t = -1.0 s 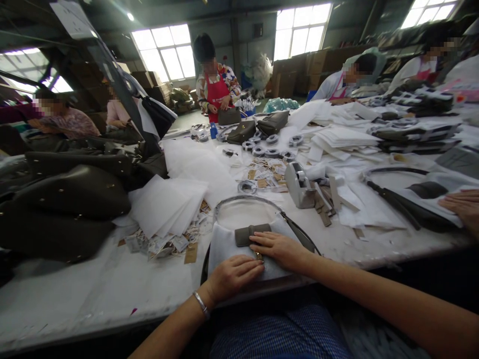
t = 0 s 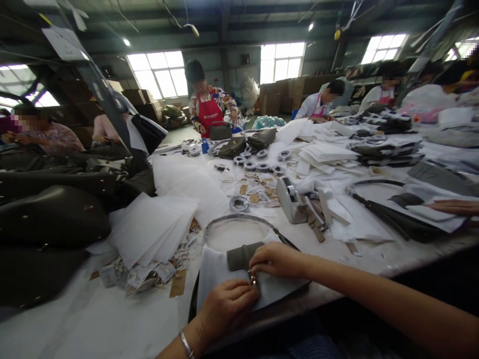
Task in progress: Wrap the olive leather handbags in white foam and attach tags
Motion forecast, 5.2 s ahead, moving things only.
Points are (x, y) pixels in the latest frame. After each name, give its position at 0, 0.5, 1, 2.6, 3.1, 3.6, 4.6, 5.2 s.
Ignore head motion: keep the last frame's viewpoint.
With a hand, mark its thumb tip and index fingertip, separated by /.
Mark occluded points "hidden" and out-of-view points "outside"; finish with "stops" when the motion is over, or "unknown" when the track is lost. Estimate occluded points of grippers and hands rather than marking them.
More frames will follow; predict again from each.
flat white foam strip: hidden hidden hidden hidden hidden (276, 170) (241, 279) (241, 279)
right hand: (254, 267)/(251, 267) (253, 215)/(249, 217) (286, 199)/(282, 198) (304, 183)/(299, 176) (293, 165)/(302, 160) (290, 179)/(280, 178) (282, 293)/(262, 282) (272, 284)/(248, 280)

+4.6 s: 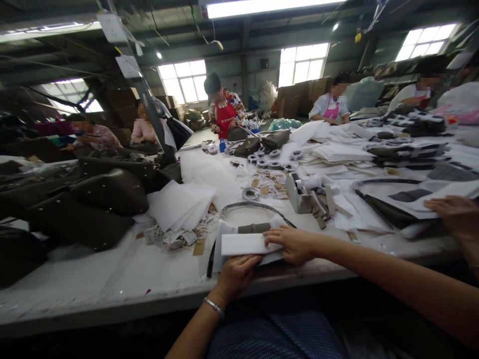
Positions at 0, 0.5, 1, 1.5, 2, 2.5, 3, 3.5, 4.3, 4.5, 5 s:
olive handbag with white foam cover: (252, 240) (252, 240) (252, 240) (252, 240) (252, 240) (252, 240) (256, 242) (262, 243) (256, 238) stops
flat white foam strip: (249, 244) (249, 246) (253, 248) (254, 245) (253, 246) (255, 246) (254, 244) (258, 240) (255, 240) stops
rolled white foam tube: hidden hidden hidden hidden hidden outside (378, 309) (270, 284) (272, 258) (270, 259) (266, 260)
left hand: (251, 267)/(262, 258) (251, 268)/(263, 258) (265, 259)/(263, 237) (259, 261)/(264, 242) (262, 263)/(265, 242) (263, 262)/(265, 241) (255, 261)/(264, 240) (256, 256)/(262, 236) (257, 266)/(261, 238) stops
right hand: (281, 256)/(266, 248) (274, 252)/(254, 247) (272, 255)/(255, 245) (353, 268)/(342, 262) outside outside (369, 307)/(360, 297) (319, 294)/(306, 279) (292, 264)/(282, 261) (304, 263)/(297, 254) (304, 259)/(294, 256)

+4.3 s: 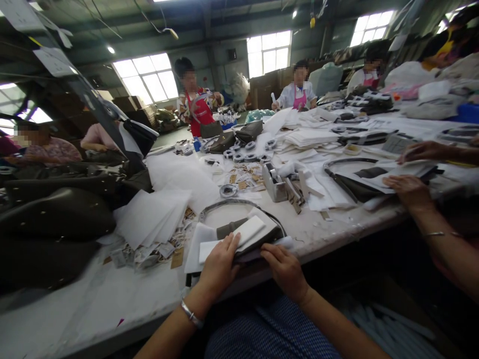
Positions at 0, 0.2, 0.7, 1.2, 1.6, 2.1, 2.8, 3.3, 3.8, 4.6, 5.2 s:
olive handbag with white foam cover: (235, 237) (234, 240) (235, 239) (236, 240) (235, 240) (237, 240) (232, 242) (231, 241) (231, 241) (222, 235) (219, 233)
flat white foam strip: (234, 239) (233, 241) (233, 239) (233, 241) (234, 245) (236, 245) (224, 246) (230, 246) (229, 245) (205, 242) (203, 241)
rolled white foam tube: (251, 255) (249, 256) (245, 258) hidden hidden hidden (257, 242) (262, 246) (262, 246) (233, 233) (234, 235)
clear tape strip: hidden hidden hidden hidden hidden hidden hidden (316, 201) (312, 225) (283, 234) (273, 240)
left hand: (238, 265)/(239, 236) (235, 263)/(240, 237) (238, 264)/(240, 238) (239, 260)/(248, 241) (247, 254)/(256, 238) (246, 255)/(256, 239) (243, 255)/(241, 236) (239, 257)/(249, 240) (241, 256)/(249, 239) (226, 246)/(215, 226) (226, 247)/(216, 226)
right hand: (270, 257)/(260, 256) (281, 253)/(274, 246) (280, 249)/(271, 249) (271, 246)/(257, 239) (273, 248)/(260, 242) (285, 248)/(280, 240) (273, 247)/(269, 229) (326, 209)/(317, 206) (314, 247)/(309, 251) (295, 238)/(292, 227) (279, 236)/(275, 238)

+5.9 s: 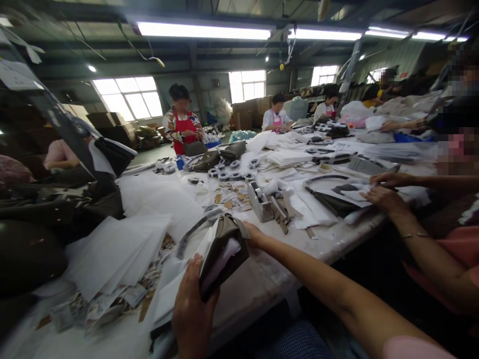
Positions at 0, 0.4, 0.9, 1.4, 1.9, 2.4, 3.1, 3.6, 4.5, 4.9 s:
olive handbag with white foam cover: (210, 261) (213, 269) (223, 269) (225, 271) (216, 267) stops
flat white foam strip: (196, 269) (206, 269) (219, 271) (225, 277) (215, 270) stops
rolled white foam tube: (218, 266) (238, 270) hidden hidden hidden hidden hidden hidden hidden hidden
clear tape strip: hidden hidden hidden hidden (230, 226) (232, 233) (252, 276) (258, 287) (247, 259) (241, 252)
left hand: (210, 282)/(197, 258) (223, 283)/(223, 258) (232, 288)/(243, 260) (243, 285)/(252, 267) (242, 291)/(247, 273) (238, 280)/(242, 261) (231, 278)/(241, 256) (235, 279)/(248, 259) (255, 272)/(250, 259) (252, 271)/(250, 262)
right hand: (236, 235)/(234, 233) (261, 281)/(258, 256) (286, 267)/(271, 260) (228, 238)/(224, 231) (219, 216)/(221, 215) (236, 224)/(238, 223) (268, 277)/(257, 283) (267, 287)/(259, 286) (259, 266)/(248, 260) (243, 249)/(235, 246)

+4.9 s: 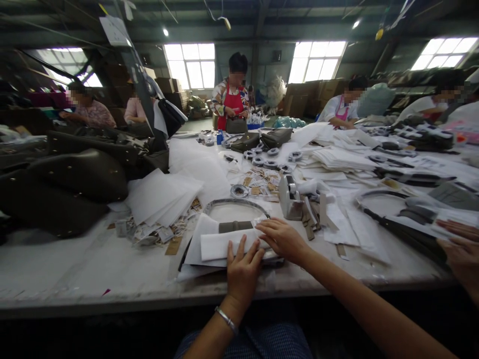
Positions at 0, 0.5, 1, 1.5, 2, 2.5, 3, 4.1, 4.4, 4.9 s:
clear tape strip: hidden hidden hidden (343, 269) (294, 241) (257, 233) (266, 277) (279, 306) (283, 307) (265, 250)
right hand: (262, 237)/(254, 231) (261, 218)/(258, 220) (266, 203)/(265, 205) (351, 288)/(336, 278) (298, 241)/(289, 232) (250, 223)/(254, 227) (275, 297)/(271, 277) (294, 314)/(276, 313) (295, 301)/(279, 302) (267, 238)/(264, 239)

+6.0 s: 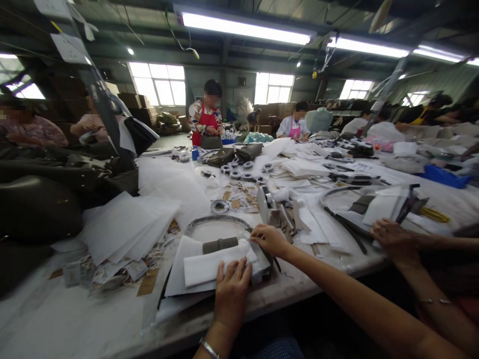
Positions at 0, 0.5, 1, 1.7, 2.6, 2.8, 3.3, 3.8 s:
clear tape strip: hidden hidden (273, 201) (285, 218) (246, 257) (246, 256) (247, 254) (244, 252)

